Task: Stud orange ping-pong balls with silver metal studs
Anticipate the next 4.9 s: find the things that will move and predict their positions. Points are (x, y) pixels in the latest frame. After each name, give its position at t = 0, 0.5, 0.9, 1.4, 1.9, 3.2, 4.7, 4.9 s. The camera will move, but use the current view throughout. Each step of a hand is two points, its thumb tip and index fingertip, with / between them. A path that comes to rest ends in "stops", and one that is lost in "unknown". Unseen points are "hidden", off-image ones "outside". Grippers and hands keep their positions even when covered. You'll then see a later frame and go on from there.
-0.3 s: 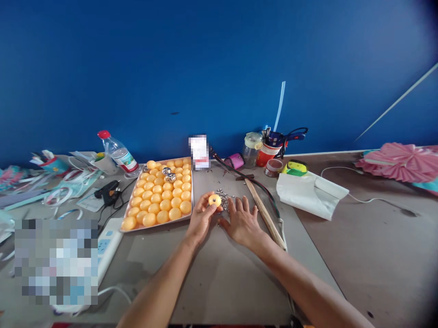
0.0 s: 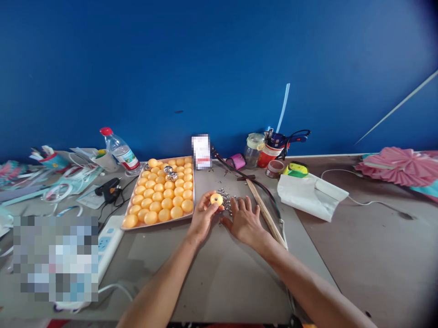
right hand: (224, 217)/(232, 198) (226, 223)/(234, 203) (234, 204)/(233, 193) (231, 192)/(236, 183) (234, 192)/(229, 191) (230, 204)/(226, 199) (229, 202)/(229, 202) (229, 204)/(229, 204)

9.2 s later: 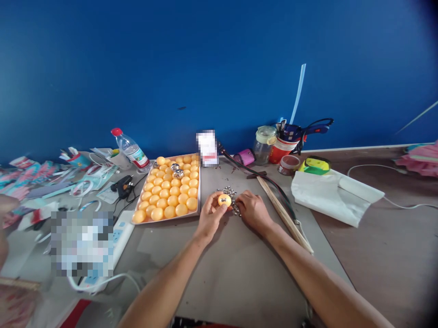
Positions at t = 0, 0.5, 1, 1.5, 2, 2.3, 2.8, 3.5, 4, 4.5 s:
right hand: (239, 201)/(236, 204) (237, 196)/(238, 198) (235, 203)/(236, 203) (232, 204)/(233, 205) (233, 204)/(234, 205) (233, 204)/(233, 205) (232, 204)/(232, 206) (231, 205)/(233, 207) (239, 201)/(236, 199) (237, 205)/(236, 202)

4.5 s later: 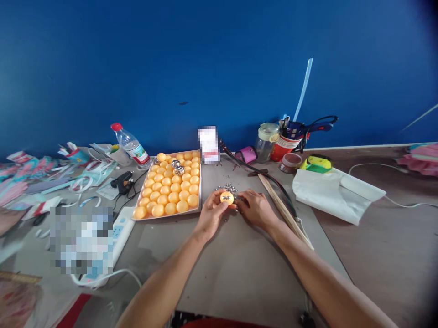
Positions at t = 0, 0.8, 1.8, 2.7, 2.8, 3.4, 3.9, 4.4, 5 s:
right hand: (238, 202)/(237, 199) (246, 202)/(247, 202) (237, 200)/(237, 201) (236, 201)/(237, 203) (236, 201)/(237, 203) (233, 202)/(236, 203) (239, 195)/(239, 194) (239, 202)/(236, 201) (241, 197)/(237, 197)

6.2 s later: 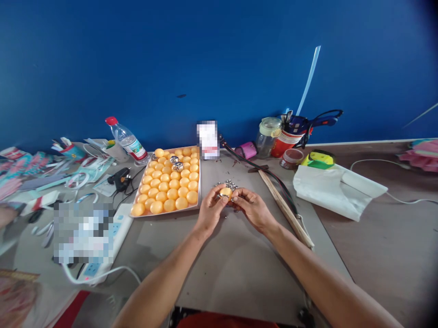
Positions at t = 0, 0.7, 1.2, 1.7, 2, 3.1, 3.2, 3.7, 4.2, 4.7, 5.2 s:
right hand: (232, 197)/(233, 199) (232, 200)/(232, 201) (230, 199)/(235, 201) (242, 194)/(239, 192) (241, 198)/(235, 191) (245, 194)/(239, 191) (244, 196)/(238, 192) (249, 199)/(242, 198) (247, 199)/(244, 200) (239, 194)/(238, 191) (235, 197)/(236, 196)

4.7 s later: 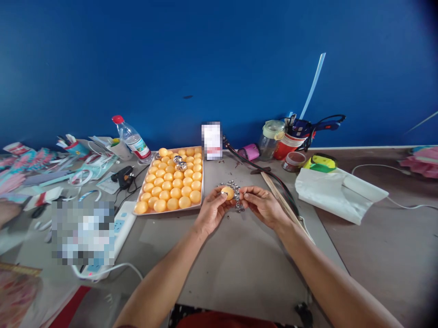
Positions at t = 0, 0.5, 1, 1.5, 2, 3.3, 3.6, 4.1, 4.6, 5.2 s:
right hand: (243, 194)/(241, 191) (239, 196)/(240, 196) (238, 196)/(238, 198) (237, 197)/(237, 199) (236, 197)/(237, 199) (241, 204)/(238, 207) (246, 195)/(242, 195) (252, 194)/(246, 192) (248, 194)/(245, 196) (244, 197)/(240, 199)

